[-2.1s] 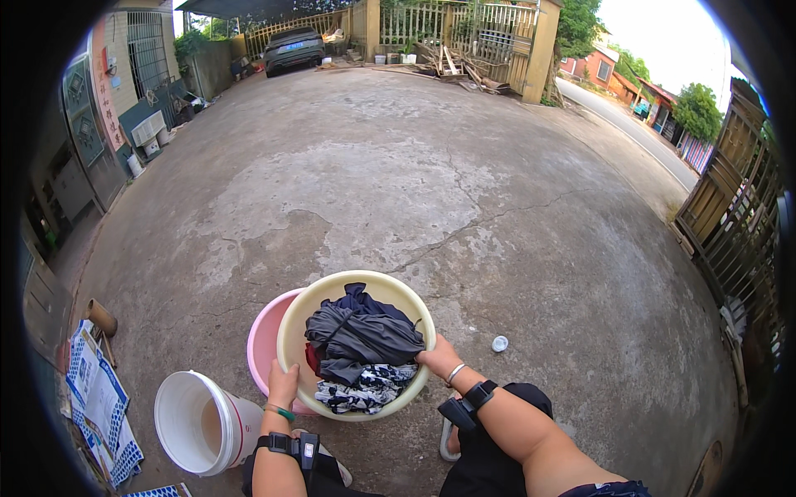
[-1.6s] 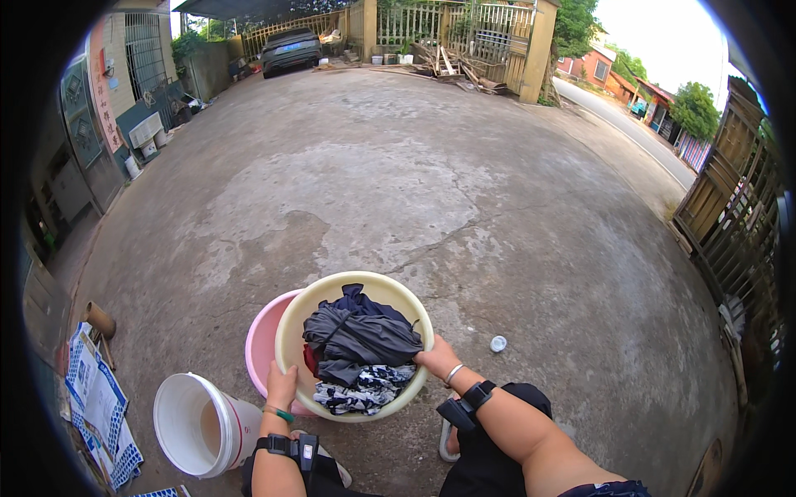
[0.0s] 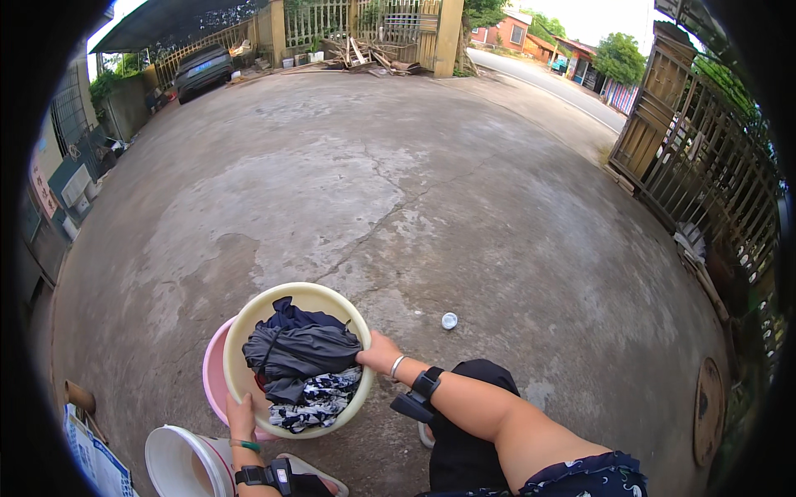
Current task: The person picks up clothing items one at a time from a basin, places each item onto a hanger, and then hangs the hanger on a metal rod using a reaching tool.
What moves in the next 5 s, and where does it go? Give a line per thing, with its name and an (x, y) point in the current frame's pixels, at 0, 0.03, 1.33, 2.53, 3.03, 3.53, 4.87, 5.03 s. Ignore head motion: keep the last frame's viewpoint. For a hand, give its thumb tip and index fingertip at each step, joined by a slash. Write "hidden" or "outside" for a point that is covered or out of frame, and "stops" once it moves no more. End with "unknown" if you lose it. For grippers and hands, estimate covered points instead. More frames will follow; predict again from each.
pale yellow laundry basin: (298, 360) (299, 360) (299, 359) (301, 358) (302, 359) (298, 362) (311, 422) (310, 419)
left hand: (249, 395)/(244, 388) (249, 395)/(244, 387) (250, 394)/(244, 388) (250, 393)/(244, 386) (251, 392)/(246, 387) (248, 397)/(243, 390) (275, 460)/(268, 451) (268, 458)/(266, 447)
right hand: (358, 356)/(364, 340) (358, 356)/(364, 341) (359, 356)/(365, 339) (360, 354)/(365, 339) (362, 354)/(367, 341) (359, 355)/(362, 341) (390, 402)/(396, 402) (387, 400)/(389, 399)

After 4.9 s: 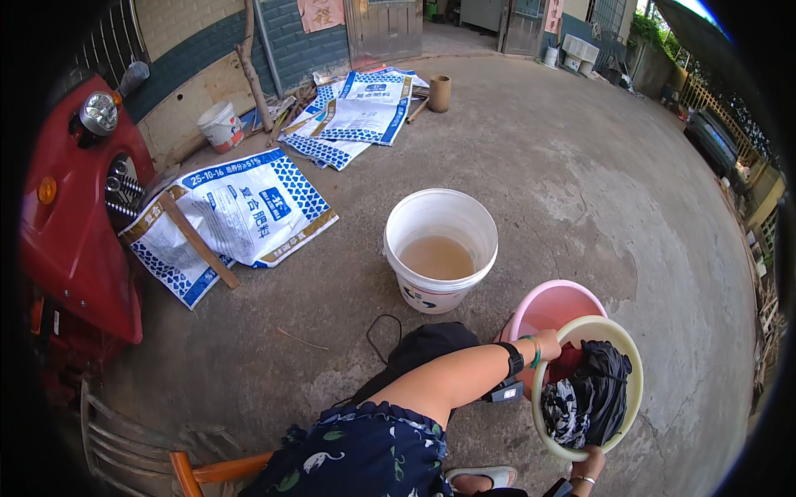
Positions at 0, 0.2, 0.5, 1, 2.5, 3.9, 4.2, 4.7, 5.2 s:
pale yellow laundry basin: (587, 388) (590, 387) (595, 369) (610, 346) (700, 141) outside outside outside (250, 7)
left hand: (555, 354)/(555, 344) (557, 348)/(559, 343) (557, 336)/(560, 331) (578, 339)/(574, 332) (616, 72)/(599, 93) (174, 20)/(177, 31) (188, 14)/(192, 20) (243, 0)/(246, 5) (227, 17)/(229, 21)
right hand: (589, 449)/(589, 454) (592, 446)/(591, 448) (597, 433)/(597, 432) (617, 412)/(612, 408) (748, 360)/(739, 351) outside outside outside outside

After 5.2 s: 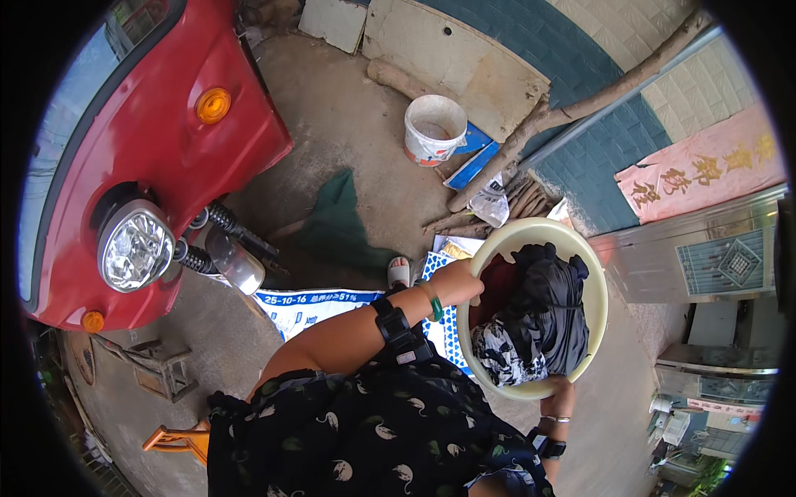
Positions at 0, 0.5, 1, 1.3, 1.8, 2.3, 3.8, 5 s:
pale yellow laundry basin: (532, 309) (511, 137) (471, 53) (467, 25) (470, 43) (457, 86) (452, 67) (452, 67)
dark gray shorts: (553, 313) (553, 313) (553, 313) (553, 313) (553, 313) (553, 313) (460, 73) outside
left hand: (475, 287)/(476, 282) (460, 121)/(458, 122) (430, 44)/(428, 47) (432, 17)/(430, 22) (440, 36)/(436, 39) (431, 81)/(428, 83) (415, 48)/(411, 51) outside
right hand: (558, 378)/(553, 378) (558, 200)/(555, 199) (515, 97)/(513, 97) (504, 58)/(502, 59) (488, 72)/(487, 73) (466, 108)/(469, 110) (468, 75)/(466, 79) outside

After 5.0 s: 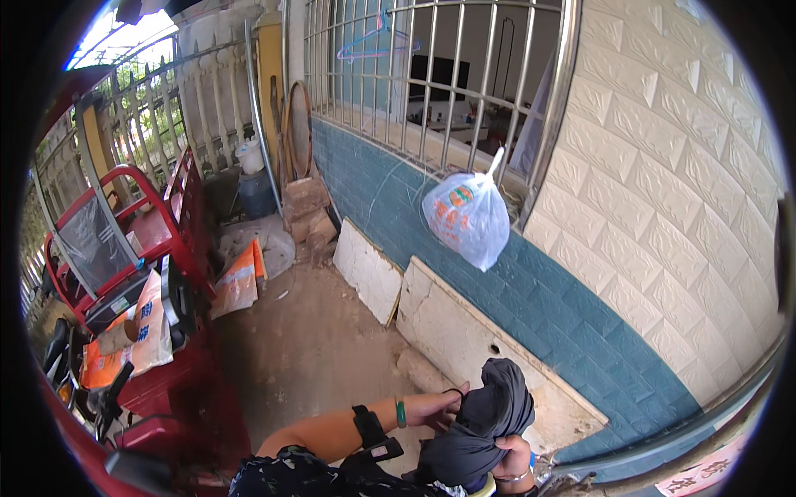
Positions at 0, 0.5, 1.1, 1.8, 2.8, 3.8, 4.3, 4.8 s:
dark gray shorts: (479, 425) (384, 298) (290, 214) (256, 181) (241, 165) (251, 168) (252, 182) (252, 159)
left hand: (465, 386)/(476, 413) (341, 266)/(357, 280) (256, 160)/(258, 159) (251, 146)/(254, 144) (231, 149)/(229, 150) (243, 154)/(248, 160) (248, 196)/(251, 199) (208, 155)/(213, 153)
right hand: (496, 442)/(481, 415) (361, 276)/(358, 263) (324, 218)/(320, 215) (261, 155)/(260, 144) (245, 124)/(244, 124) (254, 126)/(250, 127) (247, 123)/(244, 123) (266, 111)/(262, 111)

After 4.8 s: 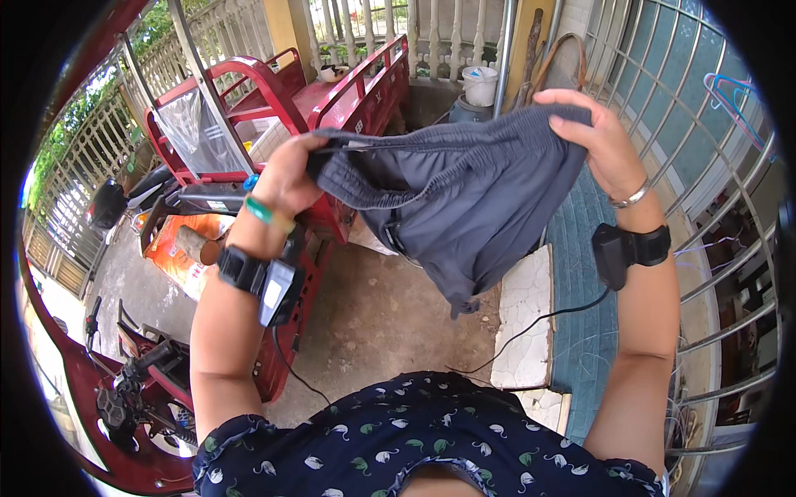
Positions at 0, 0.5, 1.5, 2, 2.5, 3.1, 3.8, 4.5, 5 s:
dark gray shorts: (454, 199) (455, 208) (509, 183) (477, 163) (491, 159) (521, 155) (502, 117) (492, 127) (476, 152)
blue clothes hanger: (739, 106) (739, 106) (739, 106) (739, 106) (739, 106) (739, 106) hidden (696, 218) (647, 138)
left hand: (327, 149)/(346, 146) (470, 94)/(487, 102) (416, 109)/(434, 121) (386, 35)/(405, 29) (392, 37)/(398, 38) outside/(487, 8) (476, 4)/(487, 3) (468, 19)/(472, 29) (490, 25)/(493, 42)
right hand: (554, 113)/(541, 97) (473, 213)/(475, 208) (602, 74)/(586, 60) (631, 157)/(630, 147) (620, 123)/(611, 114) (682, 50)/(683, 47) unknown

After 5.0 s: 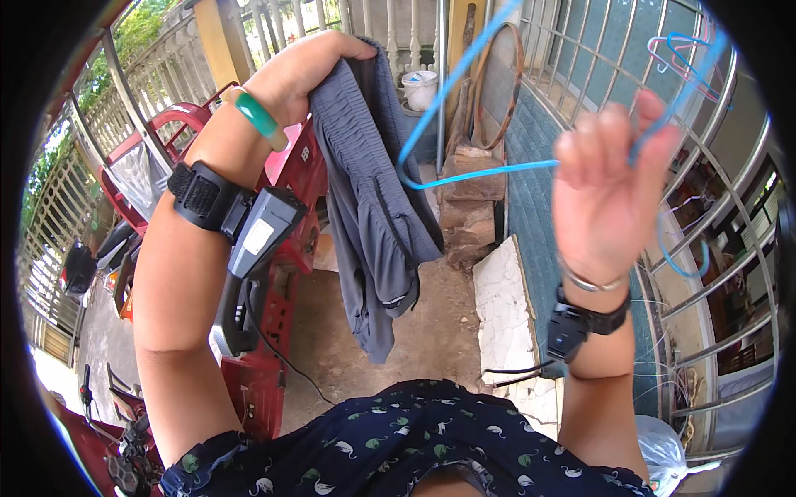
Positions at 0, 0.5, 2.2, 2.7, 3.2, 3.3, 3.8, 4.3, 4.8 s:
dark gray shorts: (371, 199) (293, 231) (476, 202) (515, 226) (567, 263) (544, 259) (511, 285) (476, 222) (451, 183)
blue clothes hanger: (585, 124) (381, 213) (396, 32) (438, 33) (493, 40) (478, 41) (474, 35) (497, 52) outside
left hand: (365, 52)/(373, 71) (208, 61)/(217, 69) (320, 41)/(310, 53) unknown
right hand: (661, 138)/(618, 91) (348, 208)/(338, 233) (646, 113)/(622, 97) unknown

